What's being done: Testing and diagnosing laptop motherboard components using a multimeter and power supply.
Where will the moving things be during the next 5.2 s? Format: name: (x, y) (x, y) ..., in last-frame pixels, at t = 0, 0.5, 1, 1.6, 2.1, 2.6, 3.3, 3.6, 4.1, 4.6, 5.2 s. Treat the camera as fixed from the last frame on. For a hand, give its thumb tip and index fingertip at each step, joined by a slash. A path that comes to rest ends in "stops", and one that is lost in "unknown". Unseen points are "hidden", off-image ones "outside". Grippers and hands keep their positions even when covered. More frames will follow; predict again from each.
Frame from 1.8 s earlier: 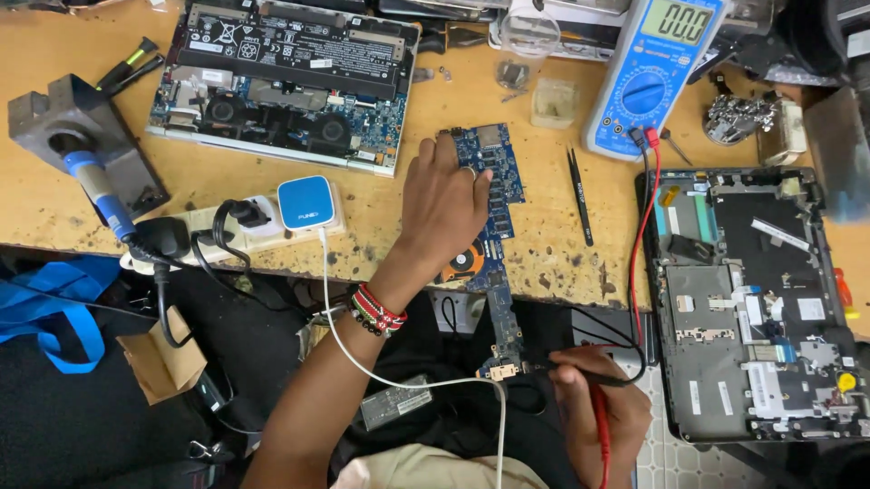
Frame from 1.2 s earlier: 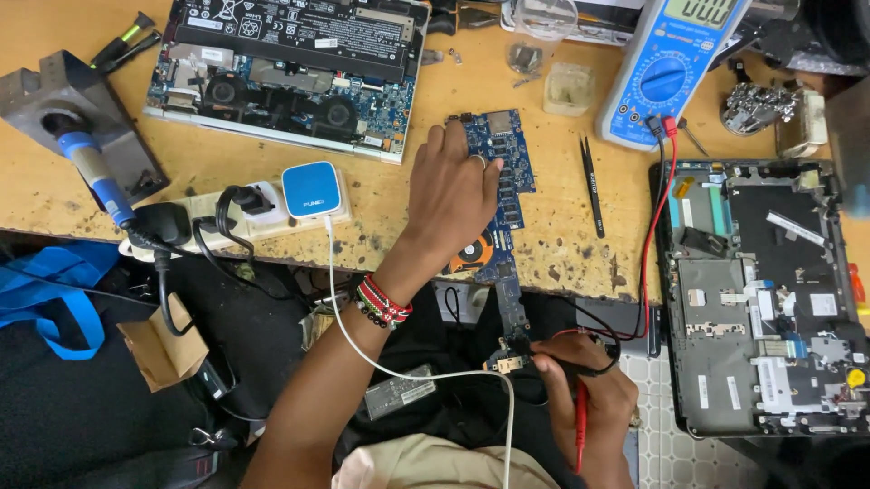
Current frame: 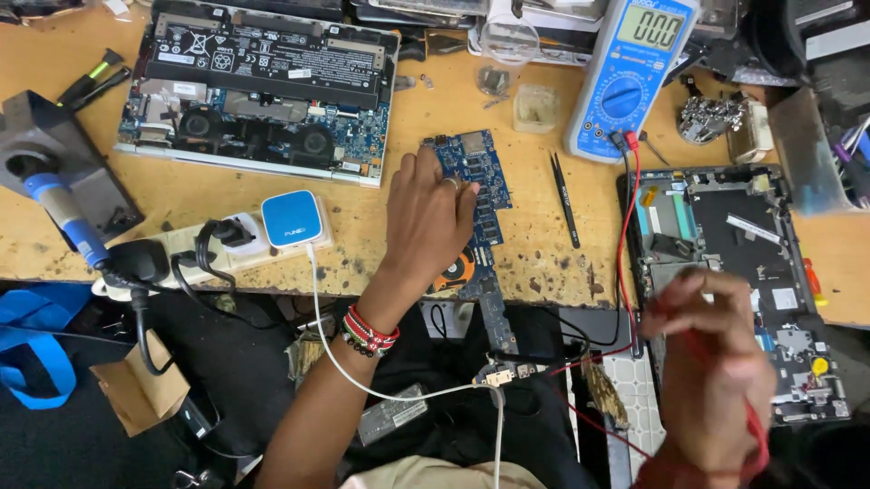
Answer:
red multimeter probe: (707, 360) (543, 199) (539, 196) (549, 198) (546, 198) (539, 197) (547, 197) stops
right hand: (704, 324)/(650, 312) (515, 199)/(521, 189) (516, 192)/(516, 191) (521, 196)/(522, 194) stops

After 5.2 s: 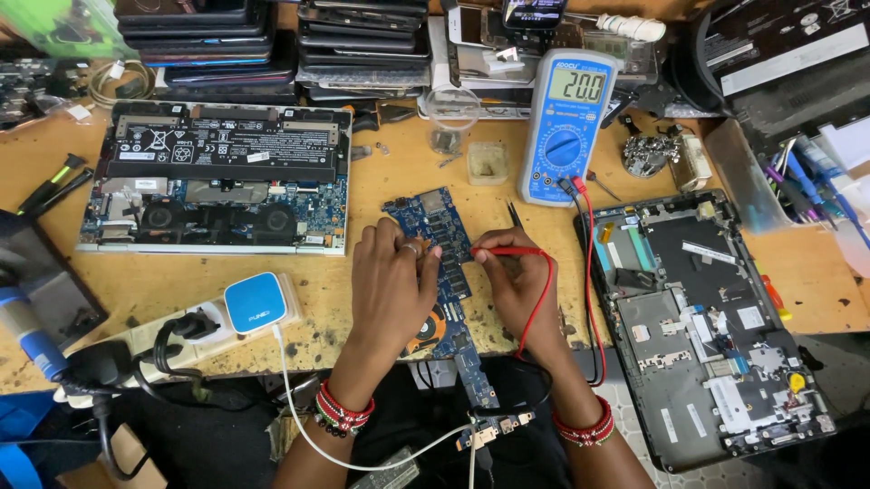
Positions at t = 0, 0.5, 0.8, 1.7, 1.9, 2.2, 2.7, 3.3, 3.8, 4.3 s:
red multimeter probe: (504, 251) (501, 252) (496, 249) (508, 245) (510, 244) (513, 247) (508, 240) (497, 234) (502, 235) (504, 237)
left hand: (435, 249)/(417, 278) (426, 241)/(414, 273) (388, 227)/(394, 209) (391, 211)/(425, 206) (394, 212)/(423, 209) (394, 214)/(423, 210) (396, 214)/(422, 211) (400, 221)/(425, 215) stops
right hand: (479, 250)/(478, 251) (478, 249)/(477, 250) (479, 246)/(479, 246) (492, 238)/(486, 237) (492, 239)/(487, 237) (493, 239)/(488, 237) (496, 237)/(495, 228) (486, 241)/(480, 236) (490, 241)/(485, 237) (494, 244)/(488, 239)

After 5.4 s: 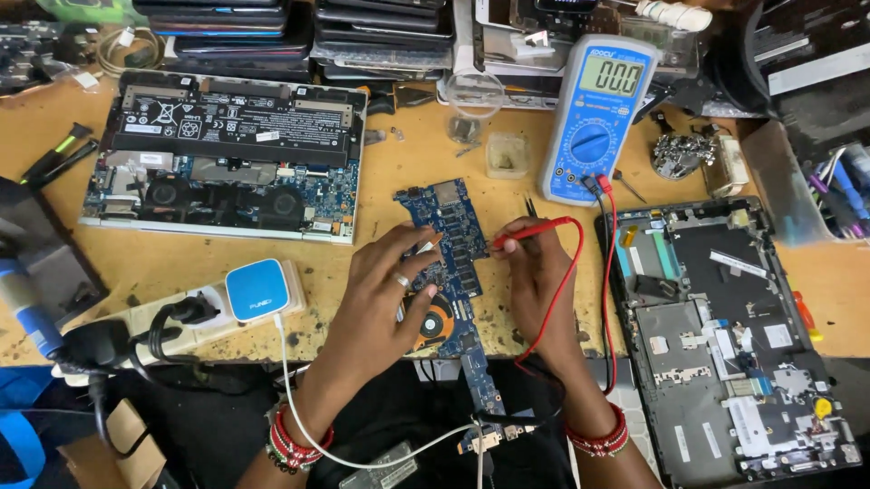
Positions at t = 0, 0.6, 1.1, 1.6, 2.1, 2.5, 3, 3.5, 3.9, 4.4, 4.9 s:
red multimeter probe: (525, 232) (516, 220) (516, 220) (517, 220) (511, 220) (514, 224) (510, 228) (511, 229) (511, 227) (514, 227) (588, 249)
left hand: (432, 287)/(443, 259) (437, 271)/(437, 243) (441, 268)/(437, 243) (435, 264)/(436, 244) (439, 273)/(438, 251) (445, 283)/(445, 260) (425, 280)/(445, 263) (415, 279)/(444, 262) (414, 281)/(444, 262) (420, 281)/(445, 262) (455, 307)/(471, 267)
right hand: (516, 239)/(509, 231) (506, 229)/(499, 219) (503, 227)/(493, 224) (501, 227)/(493, 221) (493, 226)/(484, 229) (499, 232)/(489, 225) (505, 238)/(491, 228) (500, 241)/(486, 230) (503, 240)/(490, 229) (501, 240)/(489, 231) (557, 257)/(537, 248)

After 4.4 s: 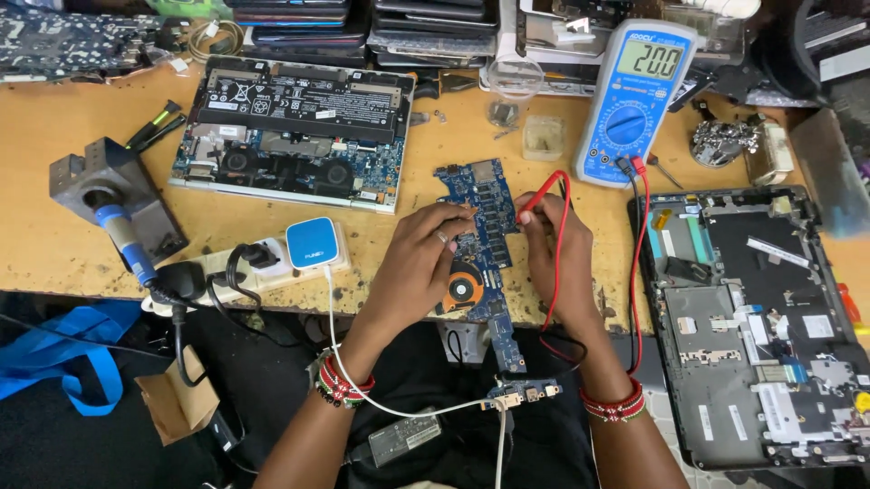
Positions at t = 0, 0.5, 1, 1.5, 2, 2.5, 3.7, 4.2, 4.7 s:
red multimeter probe: (537, 198) (601, 213) (482, 225) (477, 237) (467, 242) (463, 253) stops
black Lenovo laptop battery: (840, 43) (840, 43) (840, 43) outside outside outside outside outside outside
left hand: (448, 243)/(472, 227) (479, 264)/(495, 230) (477, 281)/(494, 220) (483, 286)/(500, 228) (487, 290)/(498, 229) stops
right hand: (524, 210)/(514, 202) (572, 218)/(555, 212) (573, 198)/(557, 157) outside outside outside outside outside outside

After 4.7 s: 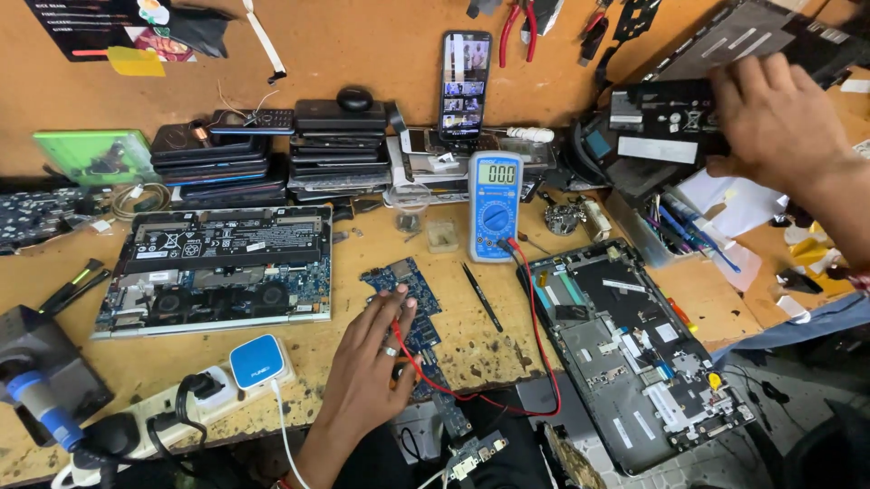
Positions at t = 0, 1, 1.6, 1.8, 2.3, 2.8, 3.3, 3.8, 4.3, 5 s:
red multimeter probe: (396, 327) (403, 327) (396, 331) (386, 323) (382, 320) (381, 318) stops
black Lenovo laptop battery: (680, 122) (664, 206) (662, 214) (663, 212) (659, 211) (718, 131) (658, 119) (646, 119) (642, 123) (639, 126)
left hand: (421, 357)/(411, 300) (424, 357)/(419, 299) (413, 345)/(411, 301) (416, 346)/(409, 301) (420, 345)/(407, 297) (420, 344)/(406, 296) (419, 340)/(405, 292) stops
right hand: (714, 174)/(729, 64) (716, 245)/(781, 158) (705, 252)/(779, 162) (702, 253)/(777, 160) (699, 247)/(775, 162) (736, 189)/(815, 80) (675, 159)/(698, 77) (676, 140)/(666, 77) (679, 142)/(667, 76) (679, 133)/(660, 83)

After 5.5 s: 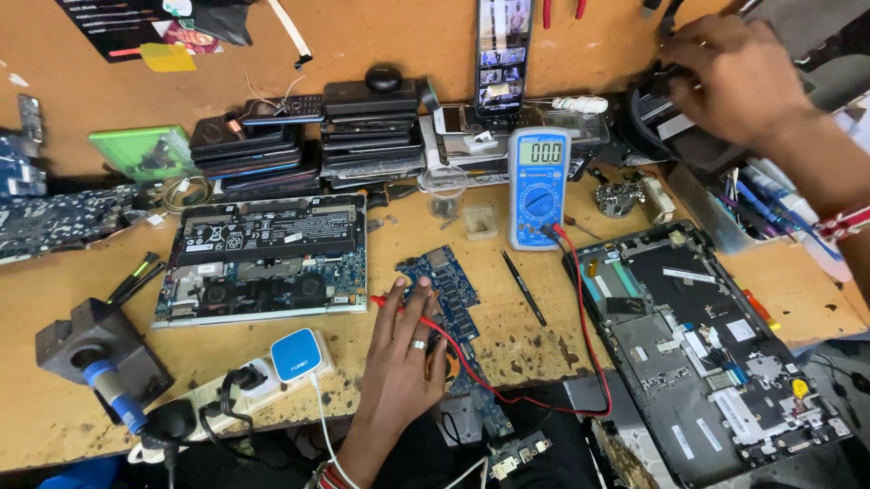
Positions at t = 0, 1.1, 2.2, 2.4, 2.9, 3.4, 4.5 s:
red multimeter probe: (405, 311) (478, 222) (835, 466) (737, 487) outside outside outside
left hand: (448, 336)/(435, 291) (417, 337)/(428, 293) (411, 276)/(425, 261) (416, 278)/(427, 261) (415, 276)/(424, 266) (450, 345)/(456, 297) (475, 421)/(489, 397)
right hand: (656, 92)/(647, 65) (526, 245)/(503, 217) (754, 449)/(731, 447) (657, 479)/(636, 478) (509, 481)/outside (502, 482)/outside (504, 487)/outside

